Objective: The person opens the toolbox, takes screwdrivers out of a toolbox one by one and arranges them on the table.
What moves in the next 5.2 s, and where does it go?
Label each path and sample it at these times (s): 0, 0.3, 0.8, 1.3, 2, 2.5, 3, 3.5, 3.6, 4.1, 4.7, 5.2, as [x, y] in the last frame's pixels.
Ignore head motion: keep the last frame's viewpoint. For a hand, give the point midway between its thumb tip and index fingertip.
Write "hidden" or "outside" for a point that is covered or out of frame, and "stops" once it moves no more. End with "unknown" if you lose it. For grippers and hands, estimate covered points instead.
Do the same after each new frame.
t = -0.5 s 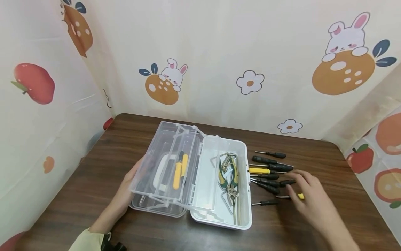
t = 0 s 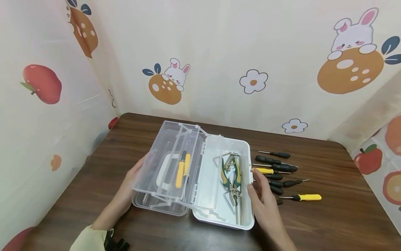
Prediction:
white plastic toolbox with clear lid: [195, 175] [195, 175] [195, 175] [184, 172] [181, 174] [188, 179] [186, 181] stops
yellow-handled flathead screwdriver: [181, 168] [181, 168] [181, 168] [181, 168] [181, 168] [181, 168] [181, 168] [181, 168] [181, 168] [181, 168] [181, 168] [199, 182]
left hand: [147, 156] [144, 153] [152, 159] [140, 151] [136, 154] [144, 165] stops
right hand: [252, 176] [249, 178] [250, 179] [240, 182] [238, 184] [241, 184] [213, 177] [193, 185] [192, 184] [192, 182] [193, 183] [192, 191]

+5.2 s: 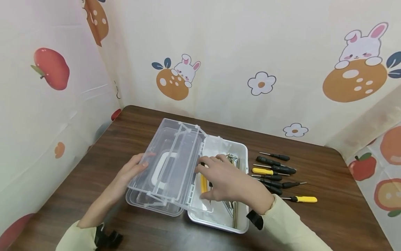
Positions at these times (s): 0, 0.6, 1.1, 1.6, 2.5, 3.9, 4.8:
yellow-handled flathead screwdriver: [204, 178] [205, 178] [211, 175] [216, 173] [246, 170] [297, 212] [298, 213]
right hand: [197, 187] [198, 184] [209, 182] [222, 172] [246, 172] [292, 215] [232, 167]

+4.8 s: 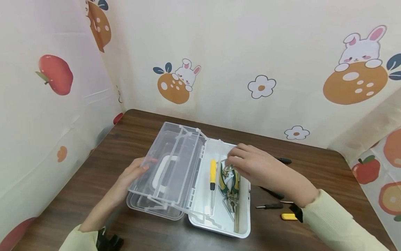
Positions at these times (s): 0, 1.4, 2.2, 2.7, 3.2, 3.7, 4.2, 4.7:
yellow-handled screwdriver: [213, 182] [206, 185] [226, 168] [277, 178] [274, 194] [273, 197] stops
right hand: [232, 170] [208, 177] [234, 166] [282, 181] [281, 200] [270, 188] [252, 183] [249, 187]

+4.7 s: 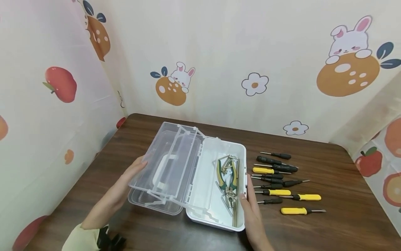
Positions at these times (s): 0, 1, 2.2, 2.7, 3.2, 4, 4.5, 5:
white plastic toolbox with clear lid: [190, 177] [213, 175] [215, 175] [215, 174] [219, 178] [220, 179] [220, 179] [207, 178]
left hand: [147, 157] [224, 196] [241, 221] [246, 210] [231, 186] [232, 187] [231, 187] [230, 193]
right hand: [246, 182] [246, 182] [243, 183] [241, 186] [250, 184] [244, 181] [244, 182] [235, 183]

